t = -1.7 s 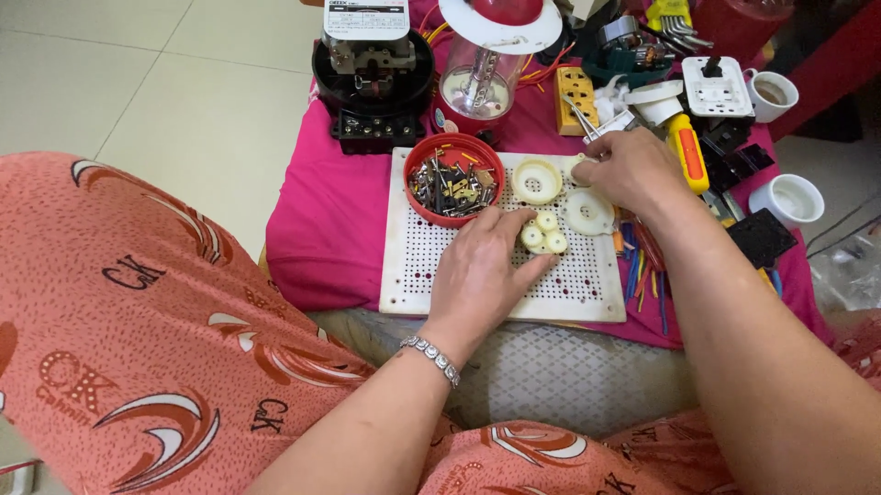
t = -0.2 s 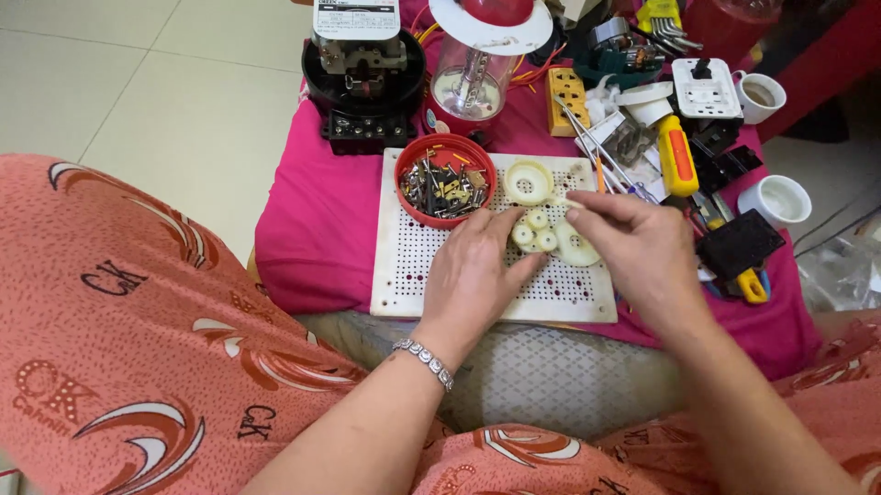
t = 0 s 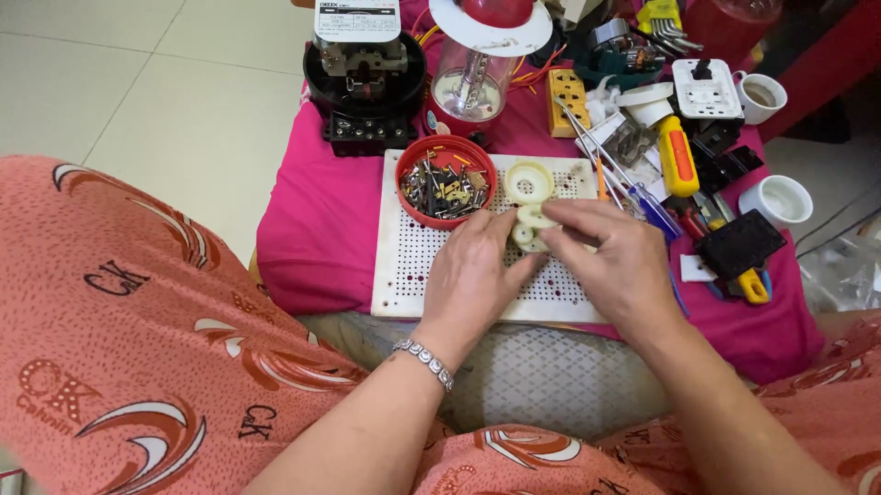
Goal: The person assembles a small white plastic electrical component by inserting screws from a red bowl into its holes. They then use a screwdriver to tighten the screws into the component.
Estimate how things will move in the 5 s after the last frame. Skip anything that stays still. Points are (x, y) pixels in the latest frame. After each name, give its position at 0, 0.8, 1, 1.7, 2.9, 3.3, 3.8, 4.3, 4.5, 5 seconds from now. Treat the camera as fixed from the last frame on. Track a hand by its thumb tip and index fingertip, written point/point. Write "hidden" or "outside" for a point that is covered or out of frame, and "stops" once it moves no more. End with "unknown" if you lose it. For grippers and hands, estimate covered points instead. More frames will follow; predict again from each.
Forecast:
left hand: (536, 256)/(513, 212) (541, 254)/(516, 214) (531, 258)/(516, 213) (536, 250)/(516, 216) (531, 258)/(520, 210) (538, 253)/(518, 213) (548, 247)/(520, 197) (548, 225)/(521, 208) (522, 209)/(519, 211) (537, 219)/(523, 207)
right hand: (545, 232)/(545, 207) (548, 249)/(562, 211) (523, 253)/(559, 205) (528, 251)/(543, 200) (533, 252)/(551, 210) (538, 240)/(558, 202) (562, 209)/(550, 221) (560, 216)/(553, 214) (556, 218)/(550, 214) (553, 219)/(547, 209)

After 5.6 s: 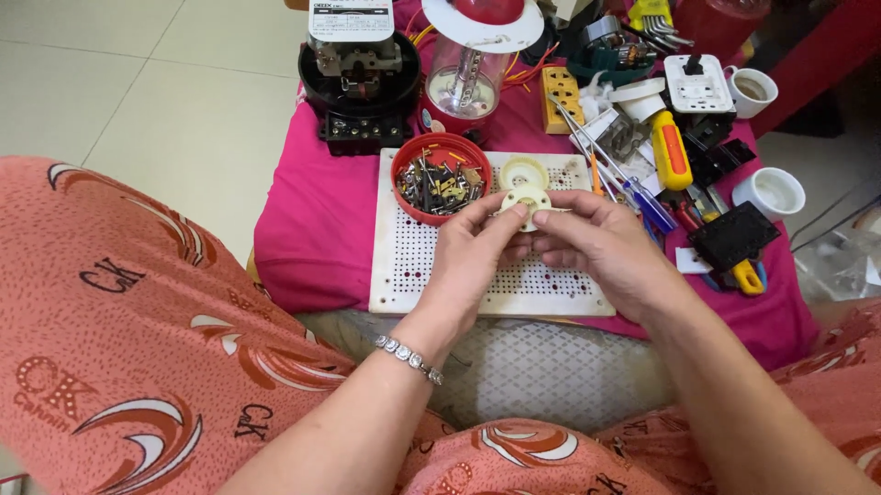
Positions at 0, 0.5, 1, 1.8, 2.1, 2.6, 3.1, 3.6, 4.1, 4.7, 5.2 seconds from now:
round cream plastic cover plate with holes: (526, 208) (522, 205) (497, 196) (428, 168) (407, 157) (466, 192) (477, 197) stops
red bowl of screws: (440, 177) (440, 177) (440, 177) (453, 188) (514, 234) (533, 232) (544, 234) (537, 235) stops
flat translucent white plastic disc: hidden hidden (571, 243) (565, 179) stops
left hand: (521, 208)/(513, 197) (524, 204)/(517, 199) (493, 195)/(490, 192) (424, 167)/(419, 161) (407, 154)/(403, 153) (466, 184)/(459, 185) stops
right hand: (535, 216)/(532, 202) (533, 214)/(531, 198) (542, 266)/(561, 211) (484, 205)/(499, 192) (559, 209)/(539, 193) (583, 230)/(574, 211) (594, 231)/(587, 212) (586, 220)/(550, 205) (580, 232)/(541, 213) (578, 229)/(534, 223) (565, 233)/(521, 219)

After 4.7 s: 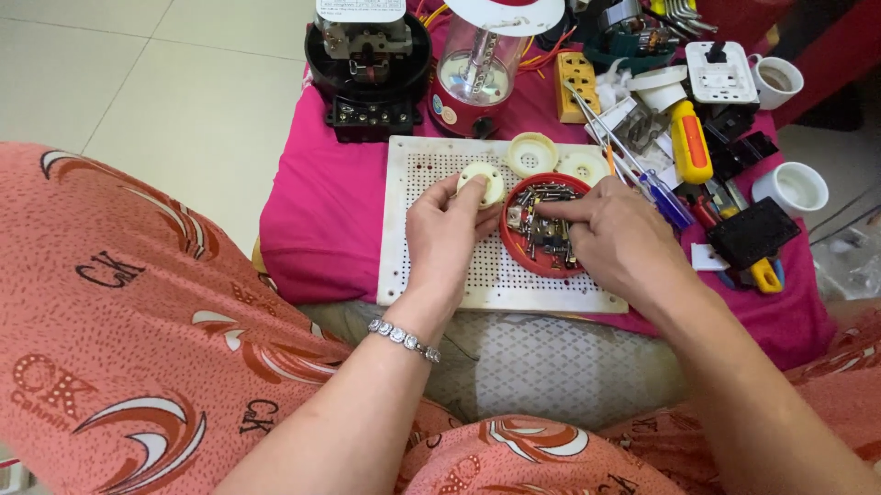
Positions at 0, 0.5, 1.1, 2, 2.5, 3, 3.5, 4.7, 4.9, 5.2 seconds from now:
right hand: (590, 221)/(544, 214) (577, 225)/(530, 210) (579, 224)/(538, 209) (535, 234)/(526, 218) (547, 234)/(532, 223) (566, 224)/(535, 209) (565, 221)/(529, 202) (557, 216)/(540, 213) (547, 217)/(535, 215) (533, 207)/(533, 213)

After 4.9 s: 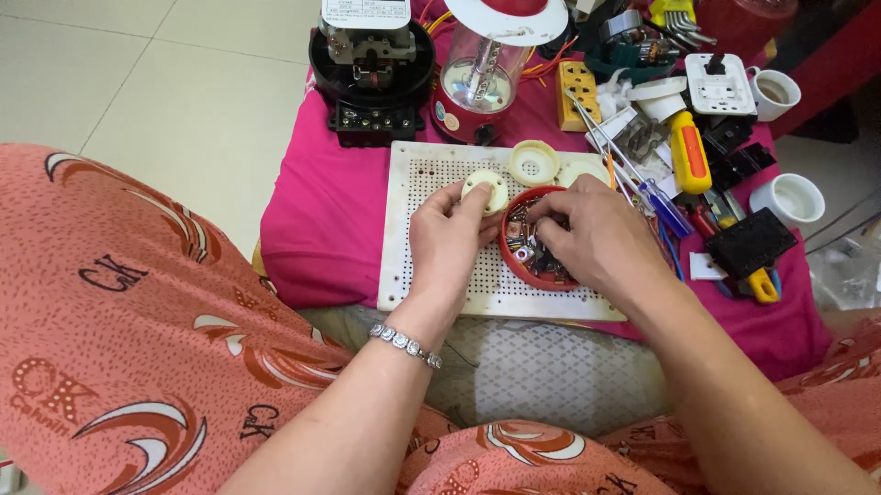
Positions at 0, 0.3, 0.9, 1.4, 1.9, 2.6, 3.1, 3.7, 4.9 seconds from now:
right hand: (549, 225)/(536, 223) (534, 216)/(534, 221) (540, 221)/(534, 222) (529, 220)/(531, 224) (507, 191)/(505, 178) (510, 188)/(514, 177) (513, 185)/(509, 177) (514, 180)/(508, 178) (507, 181)/(504, 173)

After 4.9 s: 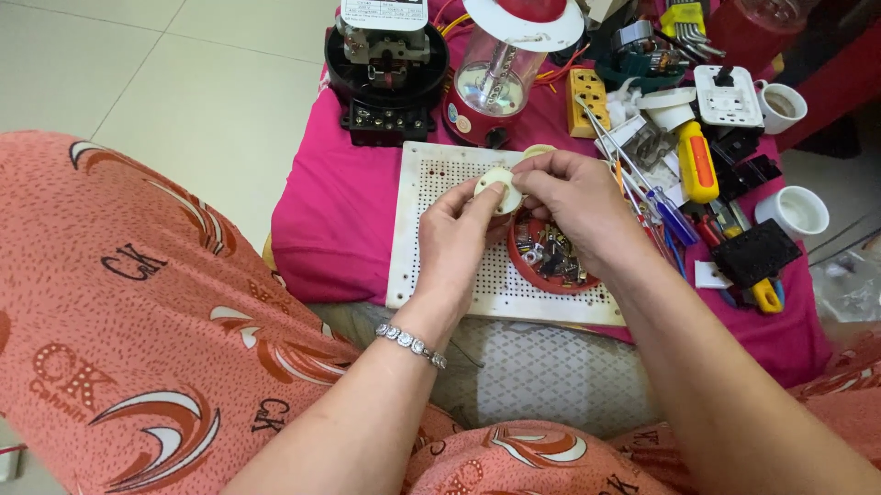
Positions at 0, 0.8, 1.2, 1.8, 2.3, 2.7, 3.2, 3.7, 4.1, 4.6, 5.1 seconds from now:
round cream plastic cover plate with holes: (498, 191) (503, 181) (533, 195) (541, 212) (539, 210) (533, 205) (531, 218) (489, 190) stops
small metal screw: (512, 179) (530, 176) (541, 175) (544, 190) (536, 187) (530, 184) hidden hidden hidden hidden hidden
left hand: (501, 184)/(490, 181) (505, 178)/(495, 176) (527, 175)/(520, 186) (536, 206)/(528, 205) (530, 205)/(523, 204) (525, 202)/(518, 201) (529, 199)/(523, 205) (473, 172)/(467, 181) (473, 180)/(470, 184) (478, 183)/(475, 183) (477, 185)/(478, 184)
right hand: (517, 183)/(514, 176) (516, 183)/(519, 170) (549, 189)/(541, 173) (551, 191)/(534, 184) (539, 189)/(531, 187) (542, 201)/(530, 179) (537, 216)/(528, 184) (581, 216)/(571, 208) (570, 224)/(550, 219) (573, 223)/(547, 213) (576, 220)/(553, 213)

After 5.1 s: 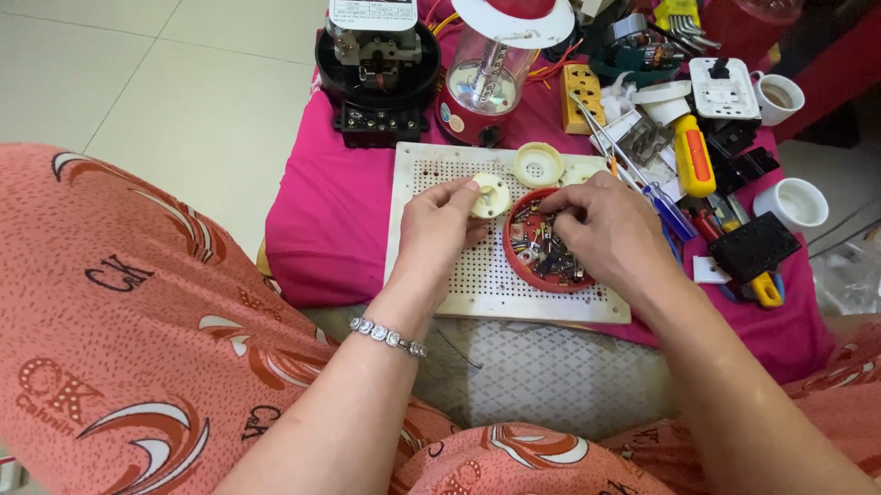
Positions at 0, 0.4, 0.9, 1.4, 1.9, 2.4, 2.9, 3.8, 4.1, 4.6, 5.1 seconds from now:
right hand: (571, 218)/(548, 212) (571, 218)/(546, 218) (522, 232)/(529, 230) (532, 233)/(517, 231) (582, 228)/(554, 228) (578, 232)/(549, 225) (570, 235)/(534, 215) (581, 228)/(545, 212) stops

